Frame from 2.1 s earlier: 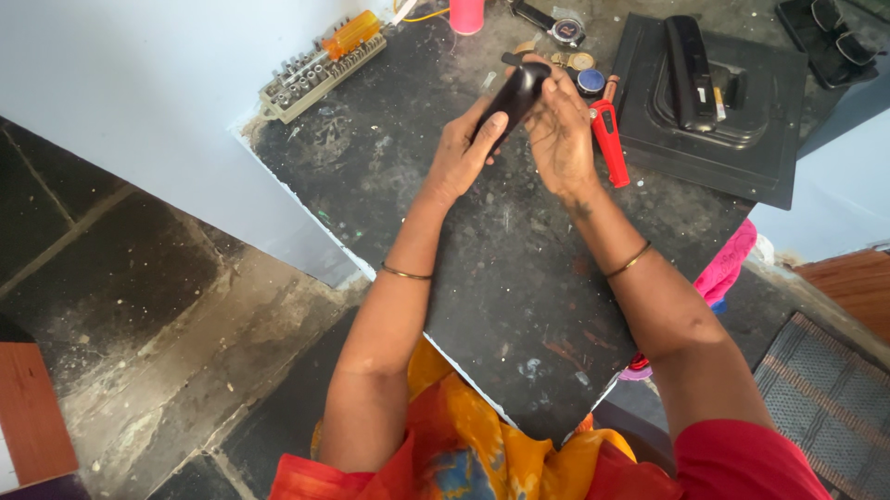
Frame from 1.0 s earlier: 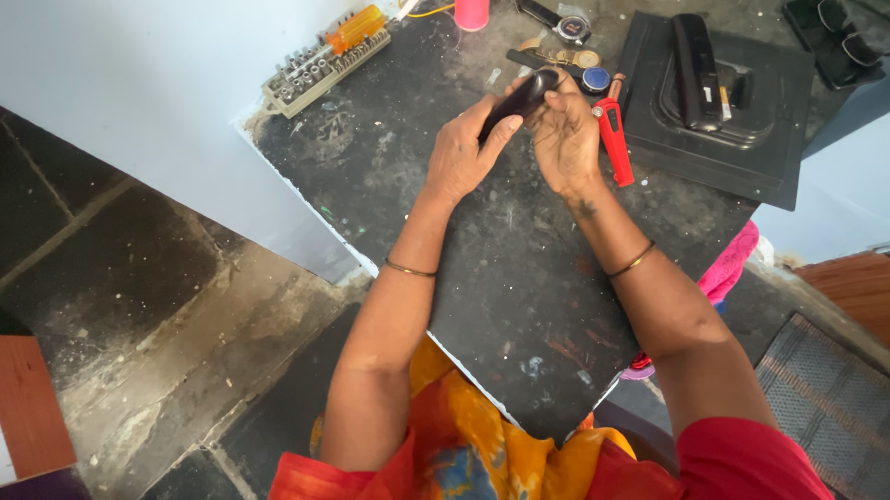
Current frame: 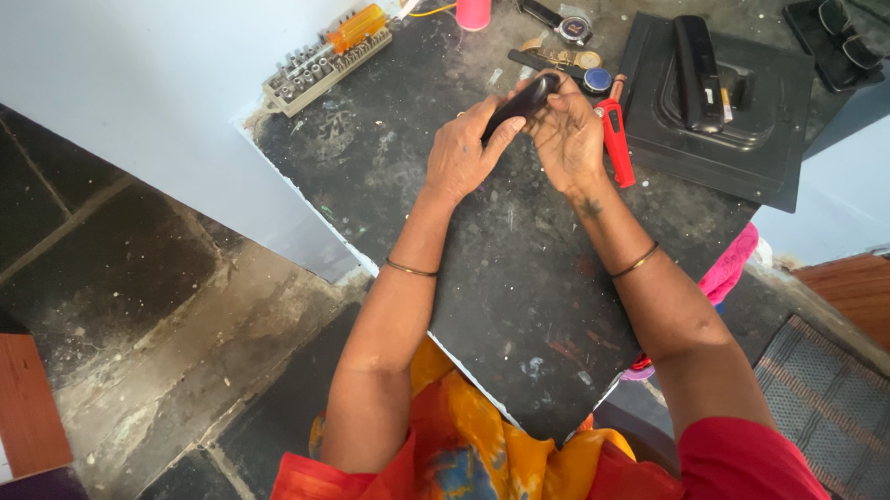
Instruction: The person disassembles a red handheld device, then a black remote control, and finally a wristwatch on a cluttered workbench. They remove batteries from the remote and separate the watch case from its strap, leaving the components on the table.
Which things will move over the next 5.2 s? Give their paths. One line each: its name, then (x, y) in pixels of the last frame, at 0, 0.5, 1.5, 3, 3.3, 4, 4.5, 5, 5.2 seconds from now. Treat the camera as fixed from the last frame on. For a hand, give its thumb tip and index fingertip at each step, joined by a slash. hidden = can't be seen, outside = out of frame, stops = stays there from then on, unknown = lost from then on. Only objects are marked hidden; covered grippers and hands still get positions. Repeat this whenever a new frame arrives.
black remote control: (519, 107) (518, 107) (514, 106) (506, 100) (506, 99) (505, 98) (496, 90) (484, 81) (479, 77)
left hand: (522, 121)/(505, 105) (521, 121)/(504, 107) (519, 119)/(501, 105) (515, 114)/(494, 102) (515, 113)/(492, 100) (514, 113)/(493, 101) (499, 101)/(483, 93) (481, 91)/(475, 82) (470, 85)/(471, 77)
right hand: (556, 96)/(542, 80) (555, 97)/(539, 80) (552, 97)/(531, 67) (544, 89)/(542, 88) (545, 91)/(545, 88) (534, 93)/(543, 87) (540, 88)/(546, 82) (546, 80)/(547, 64) (545, 84)/(544, 60)

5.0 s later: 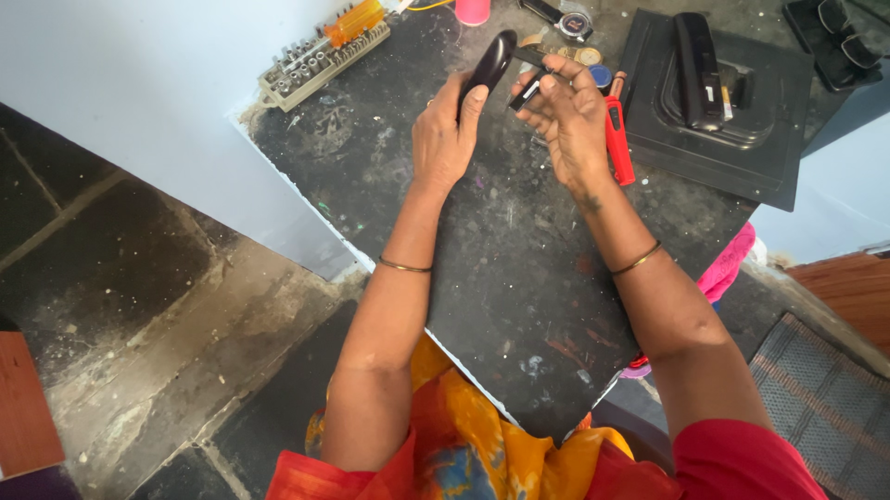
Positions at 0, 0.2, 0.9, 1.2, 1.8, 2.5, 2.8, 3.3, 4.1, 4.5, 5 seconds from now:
black remote control: (484, 76) (479, 72) (453, 95) (454, 95) (458, 96) (459, 98) (468, 103) (499, 136) (498, 144) (499, 135) (474, 82)
small black battery cover: (526, 92) (525, 92) (515, 115) (512, 137) (501, 162) stops
left hand: (482, 87)/(475, 77) (470, 81)/(471, 72) (436, 72)/(463, 80) (435, 72)/(464, 82) (436, 71)/(468, 82) (438, 72)/(469, 81) (447, 74)/(480, 90) (493, 102)/(514, 119) (502, 107)/(518, 129) (500, 101)/(516, 120) (442, 78)/(471, 61)
right hand: (547, 76)/(548, 60) (545, 80)/(545, 56) (523, 114)/(527, 95) (521, 144)/(520, 125) (515, 175)/(515, 154) (512, 176)/(515, 156) (528, 127)/(528, 122) (583, 63)/(552, 69) (536, 91)/(529, 91) (540, 83)/(529, 85) (485, 131)/(483, 115)

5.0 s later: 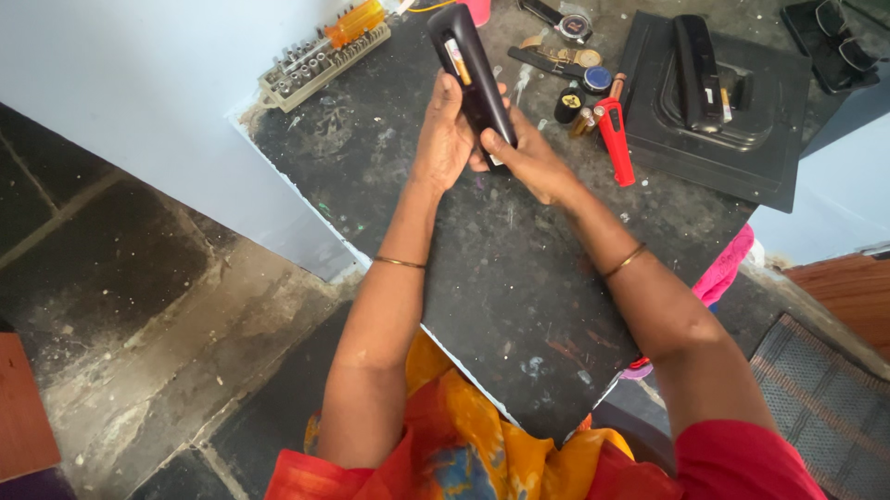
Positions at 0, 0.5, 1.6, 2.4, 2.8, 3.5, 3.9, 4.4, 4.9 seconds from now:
black remote control: (474, 83) (476, 97) stops
left hand: (442, 79)/(471, 63) (440, 82)/(485, 86) (437, 90)/(486, 87) (439, 88)/(483, 83) (442, 87)/(487, 78) (448, 87)/(468, 65) (450, 86)/(465, 65) (449, 85)/(458, 67) (446, 92)/(454, 69)
right hand: (486, 132)/(483, 117) (480, 149)/(486, 115) (479, 154)/(492, 116) (478, 152)/(492, 116) (481, 154)/(494, 114) (484, 151)/(503, 123) stops

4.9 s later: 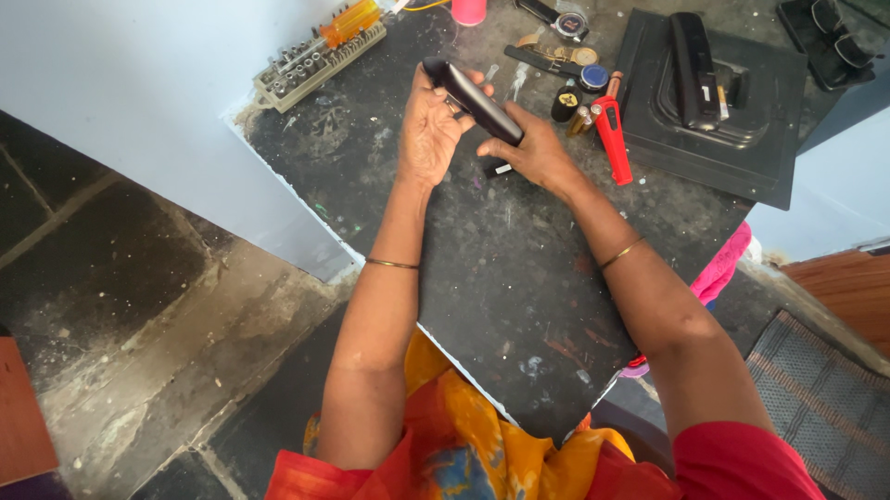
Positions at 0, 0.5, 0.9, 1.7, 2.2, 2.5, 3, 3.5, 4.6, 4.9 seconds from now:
left hand: (441, 91)/(449, 68) (442, 95)/(453, 72) (445, 97)/(462, 68) (440, 93)/(459, 72) (442, 90)/(462, 66) (441, 91)/(460, 68) (442, 94)/(455, 71) (444, 93)/(451, 76) (448, 82)/(477, 57) (468, 93)/(490, 60)
right hand: (477, 154)/(498, 125) (479, 155)/(499, 125) (478, 153)/(501, 128) (481, 153)/(502, 127) (479, 153)/(499, 128) (479, 152)/(500, 128) (481, 151)/(505, 126) (482, 152)/(504, 130) (498, 144)/(492, 145) (491, 151)/(483, 152)

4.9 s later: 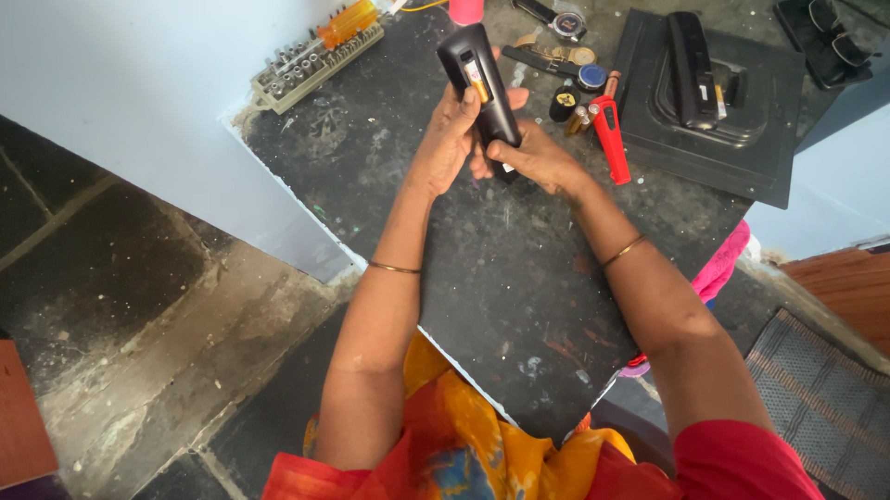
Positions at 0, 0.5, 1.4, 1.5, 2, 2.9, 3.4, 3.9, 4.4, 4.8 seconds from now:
black remote control: (483, 97) (501, 100) (509, 106) (510, 108) (510, 108) (503, 105) stops
left hand: (464, 93)/(486, 59) (506, 107)/(503, 72) (515, 126)/(499, 111) (515, 128)/(495, 109) (519, 125)/(493, 104) (507, 120)/(492, 106) (504, 123)/(495, 115) (505, 122)/(496, 109) stops
right hand: (488, 151)/(480, 152) (533, 95)/(516, 64) (536, 104)/(521, 79) (536, 104)/(522, 82) (537, 109)/(525, 85) (528, 103)/(516, 76) stops

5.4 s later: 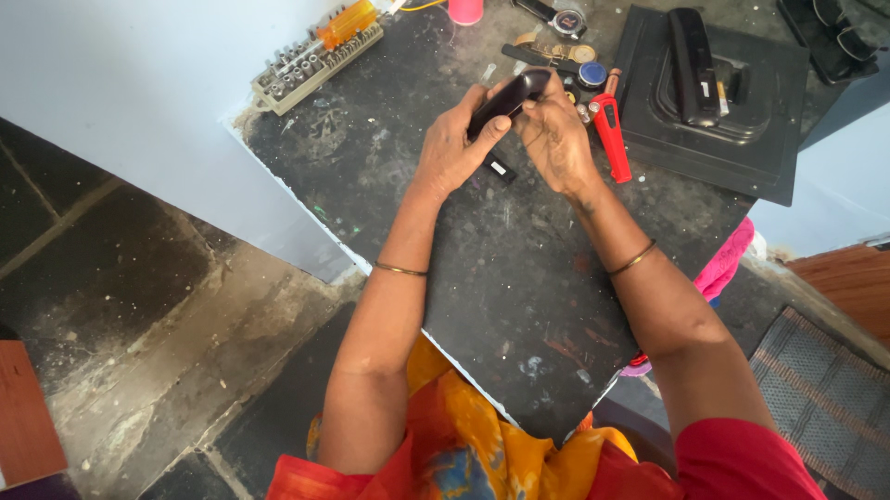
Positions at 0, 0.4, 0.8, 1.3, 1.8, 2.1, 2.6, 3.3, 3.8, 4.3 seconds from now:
black remote control: (506, 107) (505, 103) (492, 110) (492, 109) (491, 109) (469, 99) (465, 89) (468, 93) stops
left hand: (509, 123)/(495, 110) (507, 116)/(492, 105) (494, 100)/(494, 109) (495, 100)/(495, 108) (487, 96)/(494, 112) (453, 87)/(479, 77) (430, 78)/(480, 78) (431, 79)/(457, 62) (428, 80)/(458, 69) (428, 83)/(456, 70)
right hand: (529, 107)/(521, 80) (519, 115)/(518, 71) (513, 109)/(510, 65) (513, 108)/(510, 68) (510, 107)/(508, 68) (502, 109)/(506, 71) (488, 127)/(480, 97) (484, 131)/(481, 110) (479, 136)/(479, 109) (477, 140)/(481, 105)

